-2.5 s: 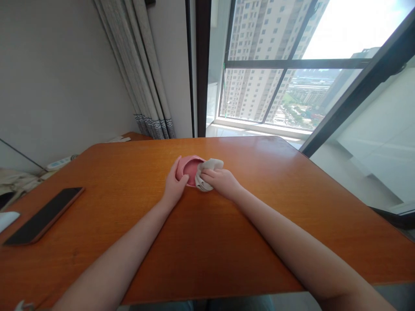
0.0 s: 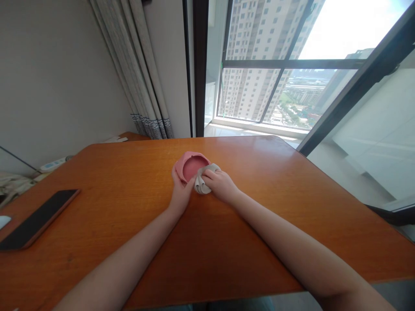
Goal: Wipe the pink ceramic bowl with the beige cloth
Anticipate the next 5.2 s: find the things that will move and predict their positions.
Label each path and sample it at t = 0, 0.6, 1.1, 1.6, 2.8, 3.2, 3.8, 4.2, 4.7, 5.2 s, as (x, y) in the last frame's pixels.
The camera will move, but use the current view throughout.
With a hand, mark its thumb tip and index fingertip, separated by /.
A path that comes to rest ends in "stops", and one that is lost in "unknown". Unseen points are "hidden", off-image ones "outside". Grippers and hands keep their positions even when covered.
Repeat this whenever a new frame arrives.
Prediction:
right hand: (203, 182)/(202, 183) (202, 183)/(200, 184) (204, 184)/(202, 184) (206, 181)/(203, 180) (205, 180)/(202, 180) (203, 180)/(198, 179) (202, 184)/(197, 182) (205, 179)/(199, 174) (201, 182)/(198, 183) (203, 181)/(201, 182)

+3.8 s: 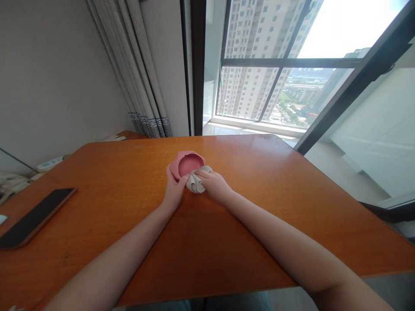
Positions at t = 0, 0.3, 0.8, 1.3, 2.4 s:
beige cloth: (198, 180) (198, 175) (199, 179) (200, 179) (188, 185)
left hand: (187, 175)/(178, 164) (184, 173)/(179, 167) (186, 175)/(179, 163) (186, 176)/(176, 157) (178, 171)/(172, 173)
right hand: (199, 182)/(194, 180) (202, 177)/(196, 172) (197, 180)/(195, 181) (200, 179)/(198, 180) (194, 189)/(185, 177)

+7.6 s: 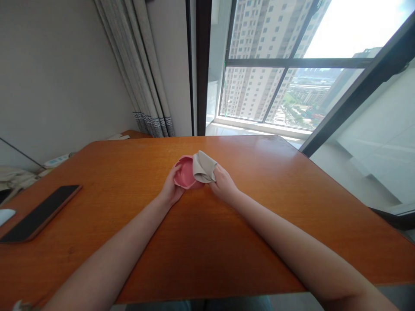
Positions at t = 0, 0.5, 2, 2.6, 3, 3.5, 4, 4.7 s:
pink ceramic bowl: (187, 173) hidden (197, 177) (198, 176) (196, 169) (189, 167) (200, 177) (198, 175)
beige cloth: (204, 168) (194, 175) (214, 167) (215, 166) (214, 170) (207, 171) (215, 165) (215, 165)
right hand: (207, 178)/(201, 157) (196, 190)/(191, 168) (207, 166)/(203, 162) (209, 164)/(204, 159) (205, 170)/(205, 160) (200, 175)/(203, 160) (209, 165)/(204, 160) (209, 165)/(205, 159)

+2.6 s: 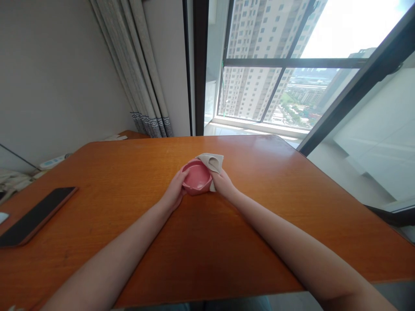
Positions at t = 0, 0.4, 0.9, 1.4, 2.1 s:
pink ceramic bowl: (196, 176) (194, 169) (187, 167) (198, 178) (196, 175)
beige cloth: (213, 166) (213, 170) (205, 171) (213, 165) (214, 165)
right hand: (207, 164)/(202, 160) (203, 170)/(204, 160) (198, 175)/(201, 160) (207, 165)/(202, 161) (207, 165)/(203, 159)

